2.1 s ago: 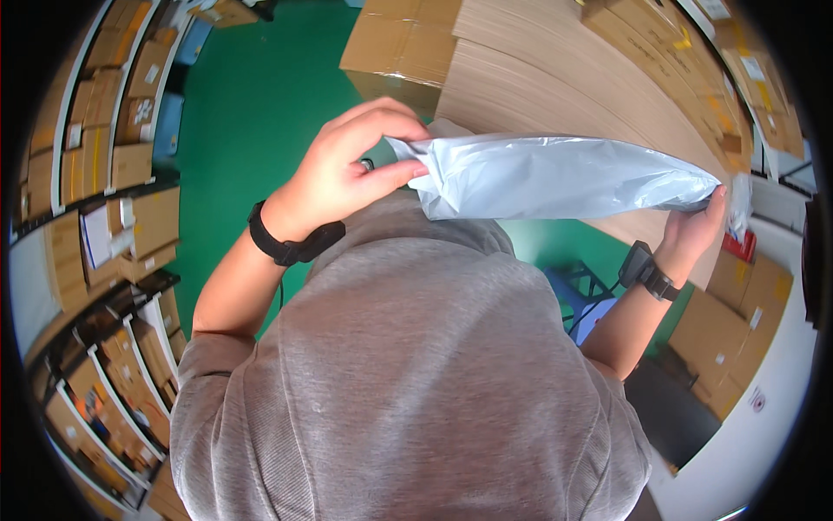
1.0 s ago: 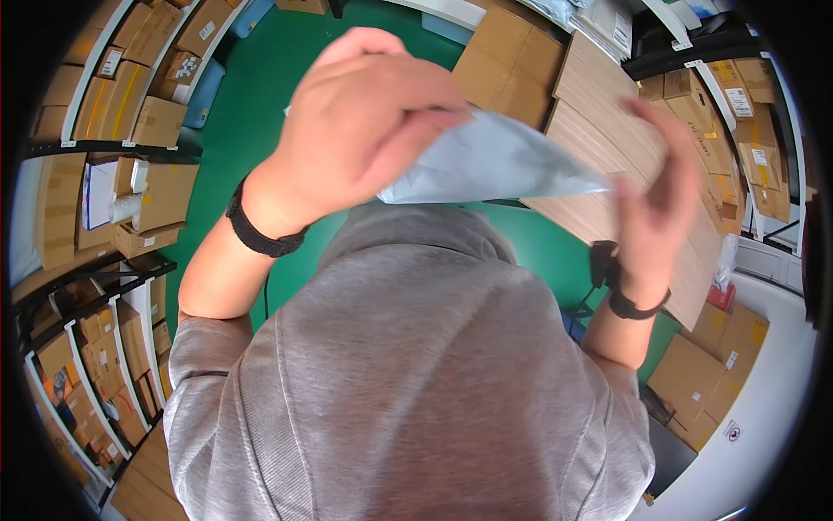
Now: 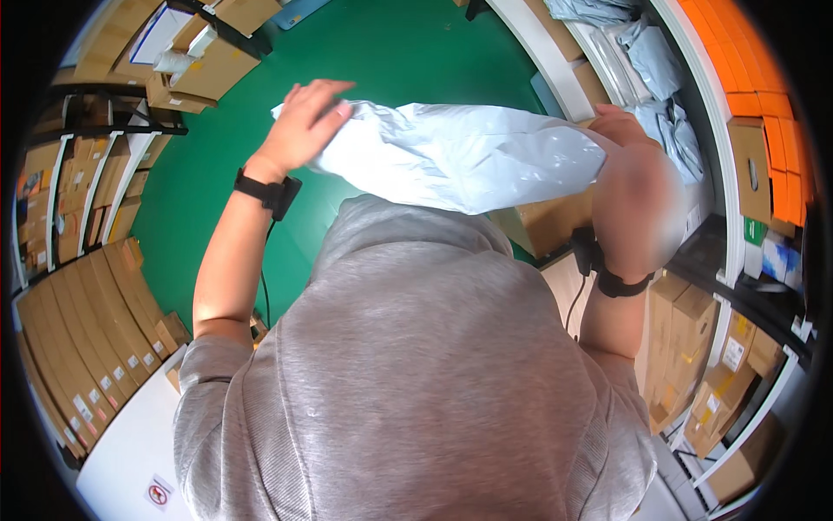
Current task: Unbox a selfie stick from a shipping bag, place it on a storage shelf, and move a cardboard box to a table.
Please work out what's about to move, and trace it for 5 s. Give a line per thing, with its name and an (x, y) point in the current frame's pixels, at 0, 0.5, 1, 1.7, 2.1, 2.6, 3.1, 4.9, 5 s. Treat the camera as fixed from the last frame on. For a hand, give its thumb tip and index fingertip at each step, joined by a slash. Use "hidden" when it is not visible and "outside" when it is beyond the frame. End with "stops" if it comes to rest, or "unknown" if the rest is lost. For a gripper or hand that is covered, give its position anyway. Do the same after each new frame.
light grey plastic shipping bag: (456, 154) (511, 117) (480, 84) (318, 34) (347, 31) outside outside (522, 235) (520, 234)
left hand: (345, 110)/(346, 84) (370, 75)/(377, 84) (323, 42)/(335, 36) (170, 55)/(179, 47) (186, 60)/(189, 55) outside outside (388, 125)/(392, 116) (389, 118)/(394, 107)
right hand: (604, 156)/(603, 142) (663, 121)/(663, 112) (693, 138)/(681, 131) (615, 69)/(603, 81) outside outside outside (637, 330)/(633, 326) (639, 324)/(634, 318)

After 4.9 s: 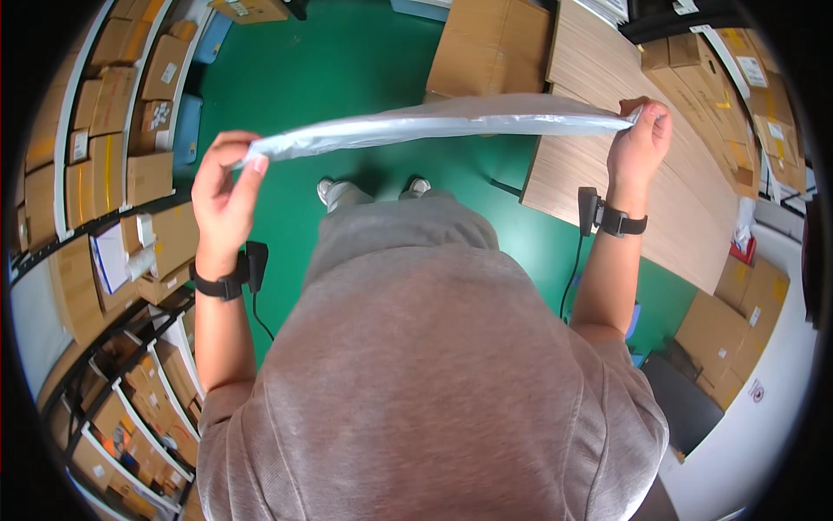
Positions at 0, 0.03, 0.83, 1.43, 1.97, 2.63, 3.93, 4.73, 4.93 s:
light grey plastic shipping bag: (442, 120) (441, 121) (279, 142) (103, 235) (87, 250) (95, 150) (84, 250) (102, 179) (117, 138)
left hand: (260, 161)/(253, 153) (254, 157)/(248, 147) (254, 66)/(251, 50) (75, 185)/(67, 184) (64, 217)/(54, 209) (69, 169)/(67, 177) (86, 305)/(85, 311) (93, 246)/(92, 252) (100, 209)/(98, 214)
right hand: (650, 103)/(642, 103) (644, 96)/(636, 96) outside/(266, 12) (72, 163)/(64, 153) (63, 210)/(49, 186) (139, 96)/(118, 106) (71, 181)/(60, 173) (92, 91)/(94, 85) (127, 34)/(126, 45)

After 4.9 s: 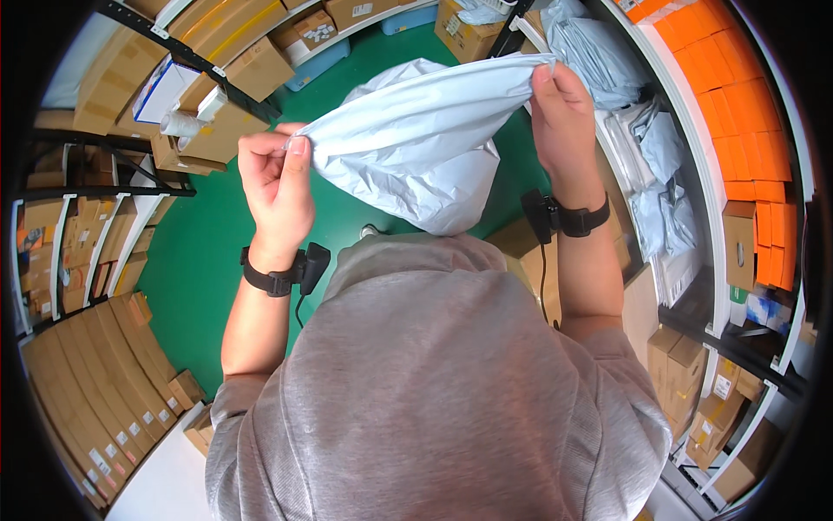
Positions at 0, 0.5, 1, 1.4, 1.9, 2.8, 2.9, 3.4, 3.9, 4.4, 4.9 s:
light grey plastic shipping bag: (419, 137) (516, 153) (481, 163) (341, 160) (187, 198) (291, 152) (304, 144) (418, 130) (447, 146) (399, 145) (292, 159)
left hand: (302, 146)/(292, 146) (443, 135)/(423, 87) (420, 135)/(419, 129) (247, 200)/(237, 196) (189, 307)/(181, 308) (117, 247)/(119, 237) (123, 219)/(126, 213) (226, 112)/(228, 109) (397, 70)/(393, 63) (287, 79)/(282, 73) (218, 122)/(208, 125)
right hand: (537, 69)/(516, 66) (529, 100)/(537, 102) (475, 133)/(473, 93) (479, 89)/(470, 113) (358, 75)/(359, 93) (454, 53)/(441, 54) (485, 61)/(474, 62) (588, 112)/(576, 111) (481, 124)/(468, 95) (433, 108)/(436, 105) (329, 125)/(326, 101)

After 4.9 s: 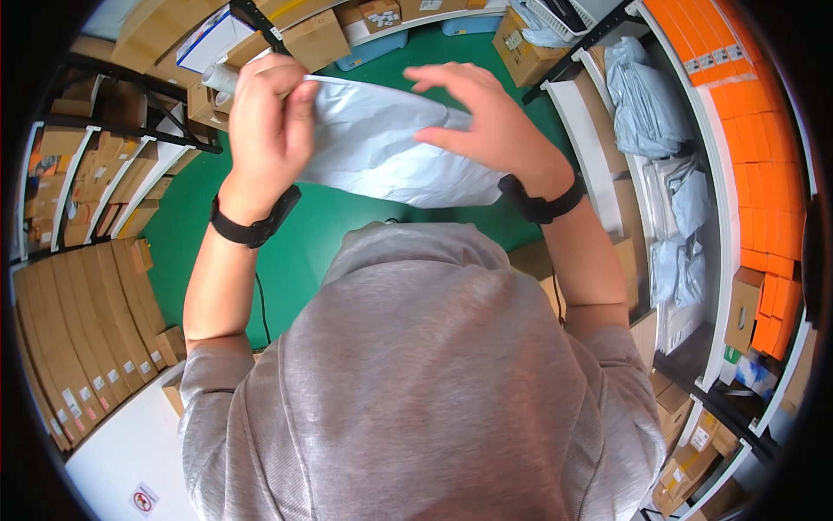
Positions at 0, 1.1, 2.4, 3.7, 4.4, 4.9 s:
light grey plastic shipping bag: (388, 146) (232, 158) (341, 93) (566, 371) (587, 218) (615, 213)
left hand: (312, 81)/(302, 81) (230, 98)/(219, 98) (252, 105)/(216, 91) (559, 319)/(559, 315) (570, 232)/(558, 239) (572, 179)/(567, 165)
right hand: (425, 120)/(427, 94) (322, 125)/(315, 83) (502, 43)/(473, 46) (673, 368)/(665, 352) (599, 297)/(595, 277) (638, 251)/(635, 236)

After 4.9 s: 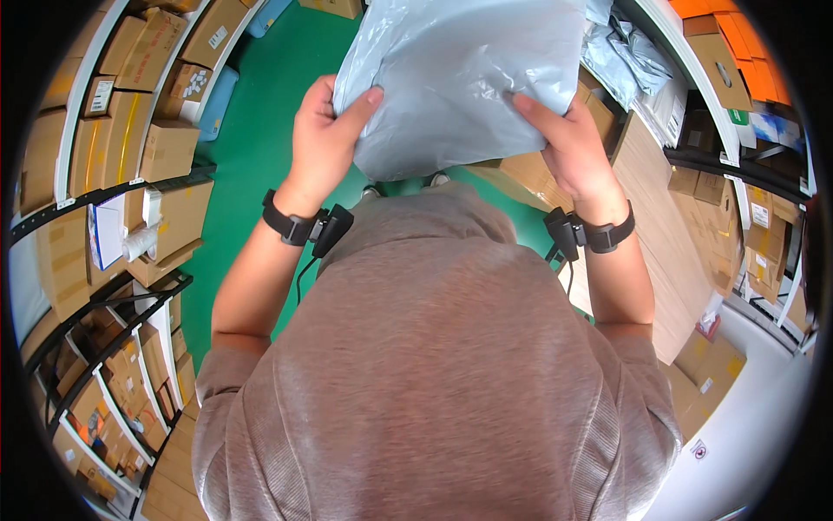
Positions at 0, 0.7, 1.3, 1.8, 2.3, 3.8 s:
light grey plastic shipping bag: (456, 81) (434, 129) (464, 61) outside outside hidden
left hand: (376, 96)/(367, 83) (347, 92)/(360, 90) (395, 28)/(391, 11) outside outside outside
right hand: (518, 98)/(506, 82) (518, 150)/(504, 143) (530, 69)/(528, 52) outside outside (490, 61)/(495, 70)

